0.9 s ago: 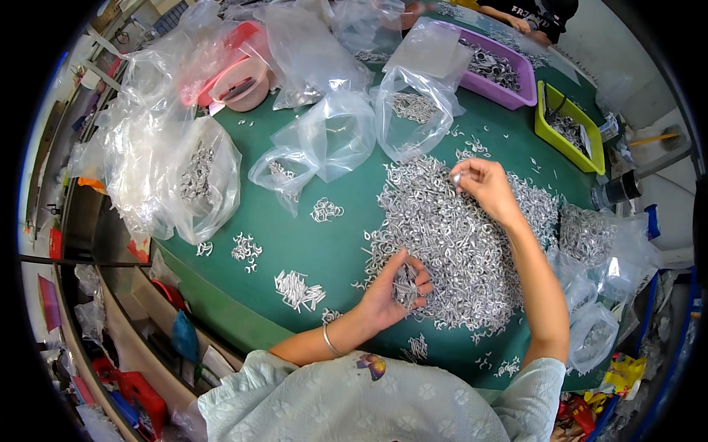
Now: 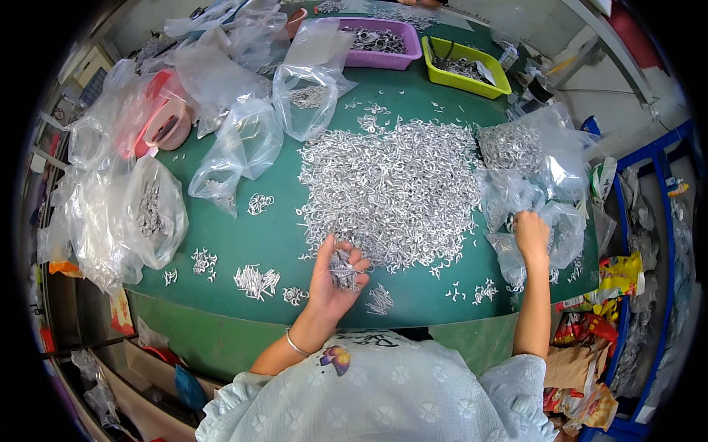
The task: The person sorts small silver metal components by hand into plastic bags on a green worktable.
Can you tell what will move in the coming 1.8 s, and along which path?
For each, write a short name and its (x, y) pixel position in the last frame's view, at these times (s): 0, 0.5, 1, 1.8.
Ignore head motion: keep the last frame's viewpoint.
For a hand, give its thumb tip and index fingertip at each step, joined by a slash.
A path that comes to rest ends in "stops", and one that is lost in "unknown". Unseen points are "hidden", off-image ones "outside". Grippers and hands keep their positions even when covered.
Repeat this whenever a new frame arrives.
handful of silver metal components: (343, 271) (331, 267) (148, 207) hidden
left hand: (329, 236)/(345, 247) (303, 238)/(326, 236) (132, 215)/(141, 202) (322, 167)/(322, 147)
right hand: (520, 222)/(518, 224) (471, 235)/(471, 228) (437, 260)/(434, 249) (430, 195)/(437, 175)

